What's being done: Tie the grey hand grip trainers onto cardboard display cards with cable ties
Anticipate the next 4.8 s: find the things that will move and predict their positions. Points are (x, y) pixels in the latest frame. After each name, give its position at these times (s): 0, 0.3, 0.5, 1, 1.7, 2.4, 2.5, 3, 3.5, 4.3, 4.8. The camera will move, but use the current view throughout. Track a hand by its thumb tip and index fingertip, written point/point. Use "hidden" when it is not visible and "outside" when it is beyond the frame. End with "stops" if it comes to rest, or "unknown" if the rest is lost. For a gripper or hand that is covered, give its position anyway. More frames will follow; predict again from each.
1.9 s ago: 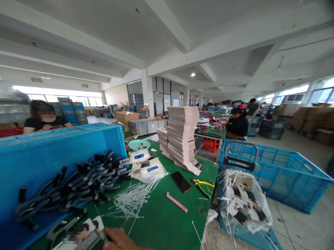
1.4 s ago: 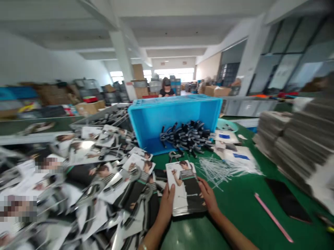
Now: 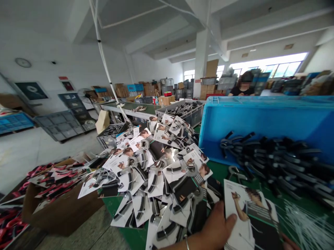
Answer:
grey hand grip trainer: (236, 174) (236, 174) (236, 174) (232, 173) (255, 201) (244, 220) (244, 222) (244, 221) (245, 222) (245, 221) (245, 220)
printed cardboard display card: (253, 219) (255, 228) (254, 230) (254, 229) (250, 224) stops
left hand: (236, 216)/(233, 203) (236, 217)/(232, 203) (234, 214)/(231, 202) (233, 212)/(231, 202) (245, 201)/(242, 187) (241, 197)/(247, 197) (245, 202)/(253, 202) (249, 209)/(252, 211) (248, 207)/(252, 209) (253, 207)/(251, 212) outside

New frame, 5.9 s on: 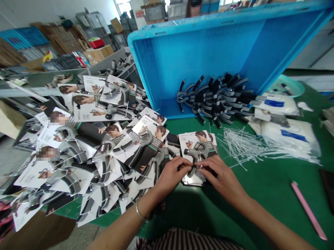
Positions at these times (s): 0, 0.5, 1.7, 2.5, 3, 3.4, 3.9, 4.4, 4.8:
grey hand grip trainer: (198, 154) (199, 154) (199, 153) (199, 153) (199, 154) (200, 155) (157, 138) (108, 119) (108, 119)
printed cardboard display card: (200, 158) (200, 158) (200, 158) (200, 158) (200, 158) (201, 158) (158, 140) (105, 117) (105, 117)
white cable tie: hidden hidden hidden hidden hidden hidden hidden (234, 150) (213, 161)
left hand: (190, 168)/(193, 167) (198, 169)/(199, 168) (195, 173)/(199, 171) (201, 172)/(201, 171) (195, 173)/(196, 174) (192, 172)/(193, 176) unknown
right hand: (200, 169)/(197, 167) (203, 169)/(202, 171) (202, 171)/(202, 172) (204, 170)/(206, 175) (202, 172)/(204, 176) (197, 175)/(199, 180) (238, 157)/(235, 154) (237, 148)/(236, 149) (217, 165)/(217, 168)

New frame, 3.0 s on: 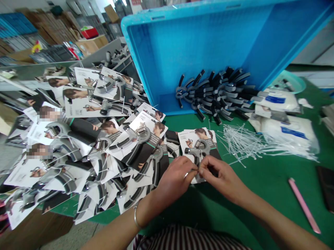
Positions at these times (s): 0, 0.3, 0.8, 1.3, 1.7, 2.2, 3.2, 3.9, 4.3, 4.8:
grey hand grip trainer: (199, 151) (199, 152) (155, 135) (101, 115) stops
printed cardboard display card: (200, 155) (200, 155) (155, 136) (99, 113) stops
printed cardboard display card: hidden hidden (209, 150) (209, 150) (209, 150) (209, 150) (201, 157) (186, 169) (194, 172) (193, 174)
white cable tie: hidden hidden hidden (234, 147) (213, 159) (205, 159) (237, 157) (210, 164) (207, 164) (200, 165)
right hand: (201, 170)/(204, 174) (196, 173)/(198, 178) (238, 154)/(235, 151) (237, 145)/(236, 146) (217, 162)/(217, 165) (215, 160)/(213, 155) (233, 157)/(229, 158) (197, 161)/(193, 161) (194, 164)/(191, 165) (195, 163)/(193, 164)

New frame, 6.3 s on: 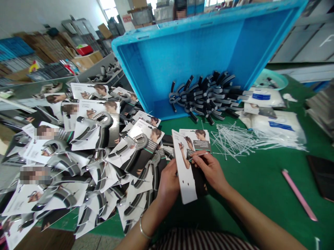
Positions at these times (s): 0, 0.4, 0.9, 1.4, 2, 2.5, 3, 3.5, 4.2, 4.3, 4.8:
printed cardboard display card: (188, 167) (187, 168) (187, 167) (186, 169) (179, 162) (179, 161) (181, 165) (188, 168) (193, 170) (194, 170) (194, 174)
white cable tie: (196, 156) (194, 160) (193, 164) (192, 167) (186, 166) (184, 165) (191, 167) (195, 168) (193, 174) (193, 174) (188, 182)
white cable tie: hidden hidden hidden hidden hidden hidden hidden hidden (228, 146) (220, 150) (218, 156)
right hand: (195, 158)/(192, 157) (194, 160)/(190, 158) (193, 160)/(188, 159) (193, 160)/(189, 159) (187, 164)/(183, 160) (184, 163)/(186, 166) (204, 163)/(205, 167) (224, 147)/(225, 145) (233, 142)/(233, 145) (225, 150)/(225, 153) (222, 155)/(222, 158)

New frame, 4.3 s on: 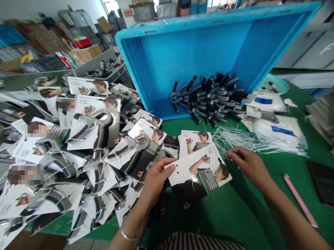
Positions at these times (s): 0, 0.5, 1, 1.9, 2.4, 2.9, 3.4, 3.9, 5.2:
printed cardboard display card: (198, 175) (198, 179) (195, 180) (195, 186) stops
white cable tie: (197, 179) (191, 187) (186, 189) (192, 185) hidden hidden hidden hidden hidden
white cable tie: (223, 153) (222, 160) (210, 150) (185, 165) (181, 165) (179, 166) (188, 162) stops
left hand: (176, 165)/(175, 161) (176, 167)/(177, 164) (173, 166)/(175, 164) (181, 164)/(183, 161) (178, 164)/(180, 164) (171, 165)/(172, 165) (183, 164)/(185, 164) (182, 165)/(184, 165) (179, 169)/(180, 167)
right hand: (228, 154)/(228, 157) (226, 160)/(225, 162) (214, 149)/(214, 150) (189, 165)/(189, 168) (186, 170)/(188, 173) (190, 164)/(191, 168) (196, 159)/(193, 159) (193, 158)/(188, 160) (192, 159)/(187, 160)

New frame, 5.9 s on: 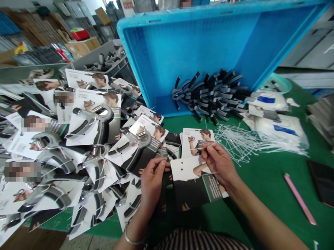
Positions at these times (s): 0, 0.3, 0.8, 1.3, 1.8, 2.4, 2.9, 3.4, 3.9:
printed cardboard display card: (198, 183) (198, 179) (203, 178) (202, 178) (200, 188) (207, 207) (207, 208) stops
white cable tie: (201, 148) (198, 151) (213, 154) (197, 163) (200, 155) (204, 162) (201, 166) (197, 170) (196, 170)
left hand: (166, 164)/(168, 162) (178, 168)/(173, 159) (182, 160)/(181, 159) (183, 160)/(181, 158) (179, 159)/(185, 161) (186, 186)/(187, 179) (177, 191)/(179, 184) (180, 194)/(188, 190) (186, 186)/(190, 184)
right hand: (208, 147)/(205, 147) (211, 142)/(209, 142) (214, 155)/(209, 150) (198, 163)/(189, 159) (197, 157)/(192, 158) (199, 167)/(193, 168) (200, 168)/(195, 169) (197, 171)/(192, 173) (197, 171)/(193, 174)

